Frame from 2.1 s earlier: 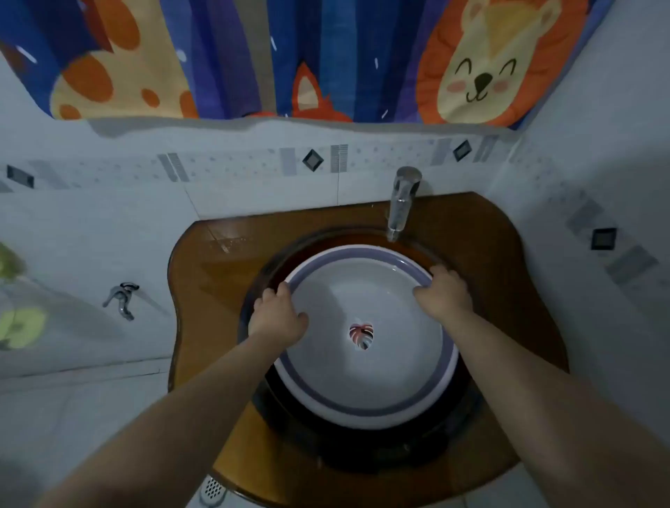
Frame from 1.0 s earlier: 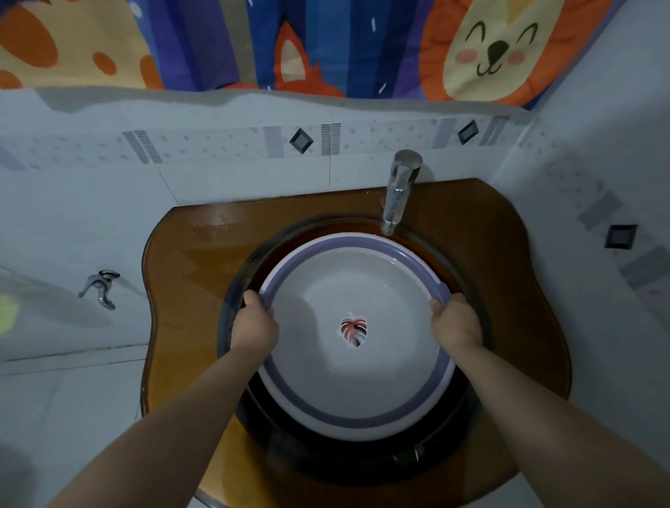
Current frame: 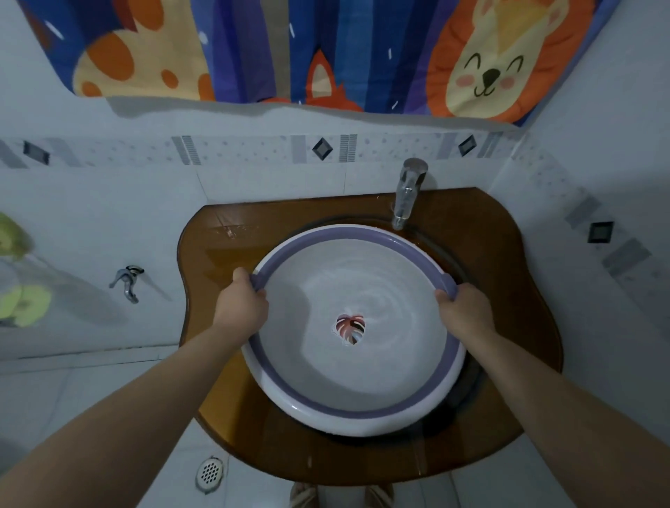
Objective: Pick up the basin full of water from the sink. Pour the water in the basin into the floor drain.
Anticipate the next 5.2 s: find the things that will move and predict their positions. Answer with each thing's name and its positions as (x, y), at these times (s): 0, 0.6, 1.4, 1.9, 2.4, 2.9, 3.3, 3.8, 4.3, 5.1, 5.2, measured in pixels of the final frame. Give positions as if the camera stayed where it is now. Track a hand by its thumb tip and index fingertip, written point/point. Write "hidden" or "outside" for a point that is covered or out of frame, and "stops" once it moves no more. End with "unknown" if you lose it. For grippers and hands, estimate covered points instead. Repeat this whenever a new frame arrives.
white basin with purple rim and leaf print: (352, 329) (312, 317) (71, 428) outside outside (98, 495) (159, 466) (178, 449) stops
left hand: (261, 286)/(254, 282) (188, 280)/(177, 275) outside outside outside outside outside (113, 496)/(128, 500) stops
right hand: (436, 289)/(443, 301) (398, 251)/(406, 264) (147, 260)/(171, 289) (4, 363)/(55, 370) (13, 401)/(50, 407) (111, 411)/(130, 414) (170, 400)/(181, 409) (190, 387)/(201, 396) stops

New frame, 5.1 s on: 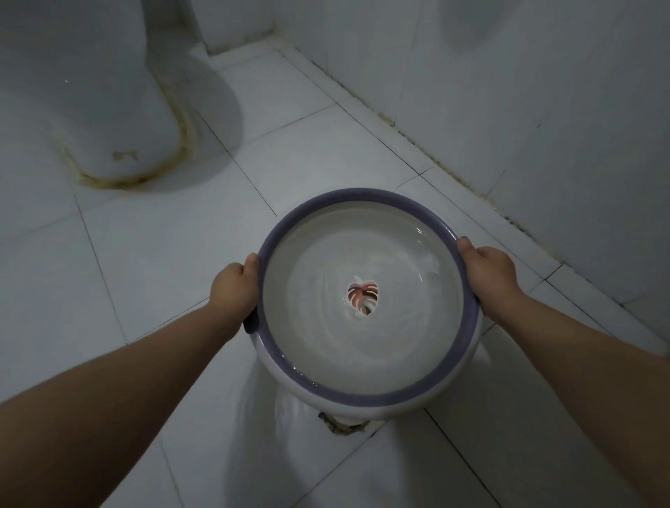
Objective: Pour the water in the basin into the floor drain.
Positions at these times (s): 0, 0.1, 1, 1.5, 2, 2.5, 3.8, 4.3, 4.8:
right hand: (461, 236)/(462, 269) (461, 235)/(462, 268) (473, 236)/(476, 268) (469, 235)/(471, 268) (470, 234)/(470, 265) (472, 236)/(475, 269) stops

